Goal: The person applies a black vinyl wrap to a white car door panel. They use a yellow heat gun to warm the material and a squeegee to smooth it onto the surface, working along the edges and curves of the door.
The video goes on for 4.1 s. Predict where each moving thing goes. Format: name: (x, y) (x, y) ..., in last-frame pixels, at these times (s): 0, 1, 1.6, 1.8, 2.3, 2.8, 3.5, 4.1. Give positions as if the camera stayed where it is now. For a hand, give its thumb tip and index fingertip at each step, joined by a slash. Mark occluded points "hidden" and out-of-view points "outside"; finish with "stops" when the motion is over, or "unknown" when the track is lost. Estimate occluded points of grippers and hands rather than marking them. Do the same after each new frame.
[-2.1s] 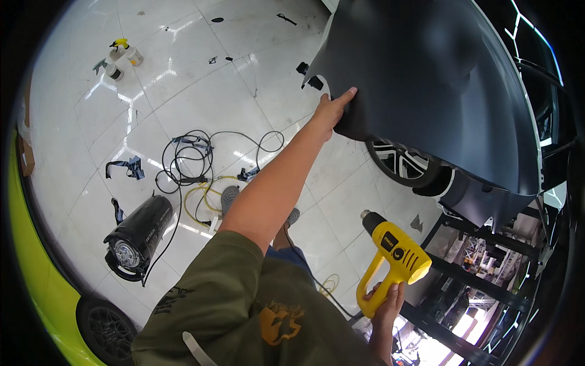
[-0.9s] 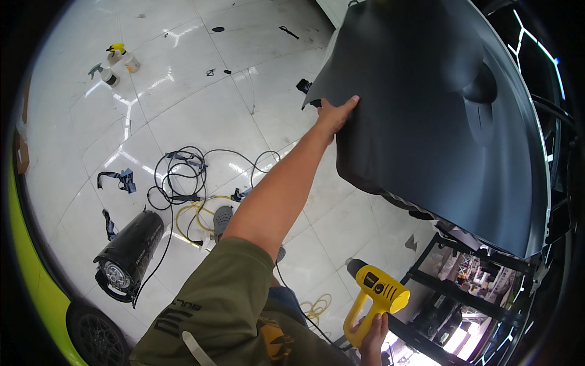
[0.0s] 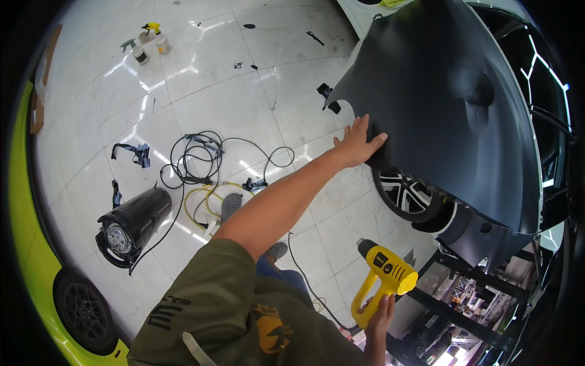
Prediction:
yellow heat gun: (385, 272) (387, 279) (383, 280) (382, 283) (380, 278) (380, 272) (381, 276) (368, 284)
car door with black vinyl wrap: (439, 114) (443, 117) (443, 119) (443, 119) (445, 122) (447, 124) (432, 107) (435, 115)
left hand: (387, 137)/(364, 116) (369, 160)/(380, 166) (373, 160)/(379, 167) (360, 133)/(344, 131) (383, 128)/(355, 119) (383, 153)/(356, 134) (355, 108)/(336, 98) (370, 83)/(348, 82)
right hand: (387, 295)/(383, 291) (386, 300)/(382, 295) (383, 300)/(378, 296) (380, 301)/(376, 298) (380, 296)/(374, 295) (381, 289)/(377, 286) (382, 293)/(378, 291) (371, 299)/(366, 298)

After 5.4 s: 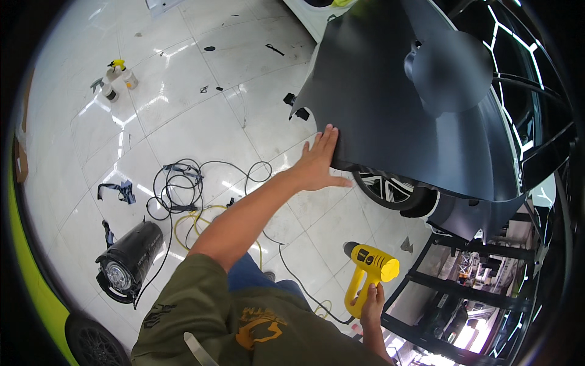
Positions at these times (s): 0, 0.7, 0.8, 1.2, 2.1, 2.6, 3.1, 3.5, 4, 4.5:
yellow heat gun: (370, 267) (364, 263) (362, 255) (368, 251) (317, 183) (272, 196) stops
car door with black vinyl wrap: (416, 105) (426, 126) (434, 121) (446, 127) (352, 86) (362, 93) (397, 104) (392, 93) (394, 100) (393, 98)
left hand: (346, 173)/(335, 130) (323, 146)/(315, 115) (323, 145)/(318, 111) (312, 140)/(324, 108) (289, 87)/(294, 63) (325, 100)/(339, 78) (346, 142)/(370, 117) (351, 146)/(382, 104) (351, 157)/(386, 116) (350, 152)/(372, 125)
right hand: (373, 285)/(371, 281) (375, 289)/(366, 283) (373, 282)/(364, 276) (375, 274)/(369, 267) (313, 195)/(319, 193) (281, 190)/(286, 188) (349, 164)/(357, 157) (353, 160)/(351, 159) (359, 163)/(358, 160) (360, 160)/(362, 155)

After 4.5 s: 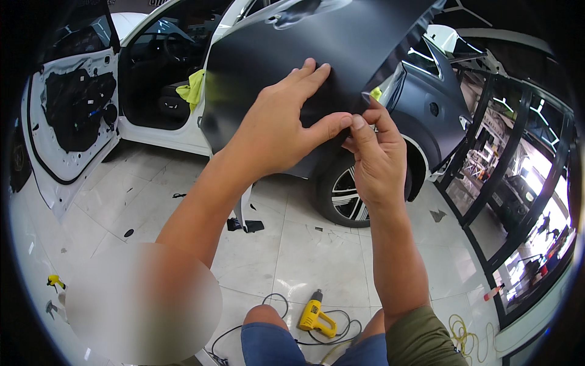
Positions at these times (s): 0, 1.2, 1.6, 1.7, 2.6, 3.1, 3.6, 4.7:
yellow heat gun: (314, 317) (314, 317) (314, 317) (314, 317) (314, 317) (306, 318) (305, 313) (415, 200)
car door with black vinyl wrap: (306, 73) (348, 92) (358, 81) (359, 82) (359, 96) (355, 108) (343, 95) (351, 78)
left hand: (338, 120)/(321, 66) (301, 76)/(291, 68) (310, 105)/(287, 78) (310, 101)/(286, 75) (320, 75)/(294, 80) (306, 101)/(289, 76) (285, 112)/(262, 77) (292, 137)/(283, 105)
right hand: (357, 117)/(352, 114) (326, 202)/(319, 200) (349, 101)/(327, 89) (340, 82)/(319, 75) (287, 242)/(284, 240) (303, 320)/(305, 314) (296, 318)/(300, 313) (425, 253)/(398, 229)

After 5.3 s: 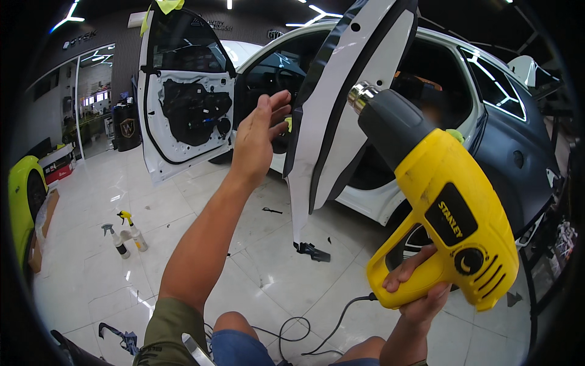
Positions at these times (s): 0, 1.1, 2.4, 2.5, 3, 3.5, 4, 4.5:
yellow heat gun: (443, 201) (506, 129) (367, 295) (349, 313) (341, 338) (346, 342) stops
car door with black vinyl wrap: (334, 105) (342, 100) (351, 93) (356, 93) (364, 92) (358, 101) (353, 102) (345, 104)
left hand: (261, 96)/(287, 96) (281, 83)/(310, 83) outside/(333, 13) outside/(340, 2) outside (317, 14)/(305, 32) (289, 69)/(282, 90) (278, 102)/(278, 117)
right hand: (446, 285)/(425, 242) (554, 221)/(515, 184) (366, 307)/(367, 306) (341, 323)/(348, 323) (330, 336)/(333, 336) (320, 333)/(324, 332) stops

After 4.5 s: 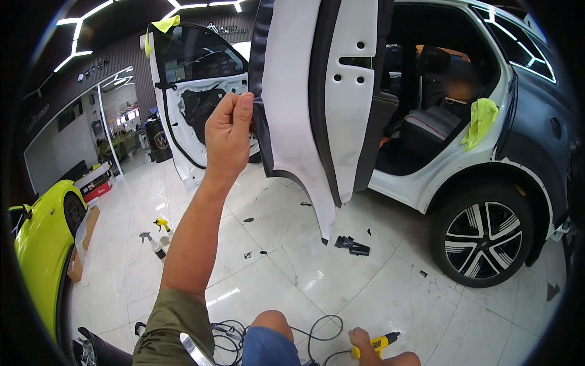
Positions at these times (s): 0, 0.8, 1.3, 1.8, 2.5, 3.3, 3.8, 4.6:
car door with black vinyl wrap: (320, 82) (321, 98) (320, 95) (320, 88) (319, 85) (317, 88) stops
left hand: (247, 98)/(254, 114) (245, 96)/(254, 99) (242, 64)/(245, 75) outside/(253, 8) outside outside (254, 5)/(236, 21) (233, 91)/(238, 107)
right hand: (349, 331)/(353, 330) (337, 326)/(340, 326) (337, 324)/(339, 325) (338, 322)/(340, 324) (336, 320)/(338, 322) (340, 319)/(341, 319) (337, 318)/(338, 320) (342, 317)/(342, 319)

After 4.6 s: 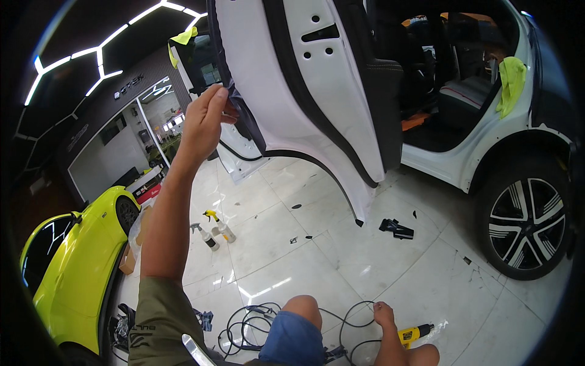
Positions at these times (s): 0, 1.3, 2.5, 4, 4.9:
car door with black vinyl wrap: (303, 71) (298, 60) (297, 64) (302, 71) (304, 87)
left hand: (224, 89)/(235, 101) (232, 41)/(229, 34) (220, 2)/(209, 16) (216, 15)/(203, 38) (212, 36)/(217, 50)
right hand: (376, 303)/(377, 305) (245, 84)/(252, 84) (267, 102)/(268, 103) (361, 313)/(366, 310) (370, 311)/(375, 310)

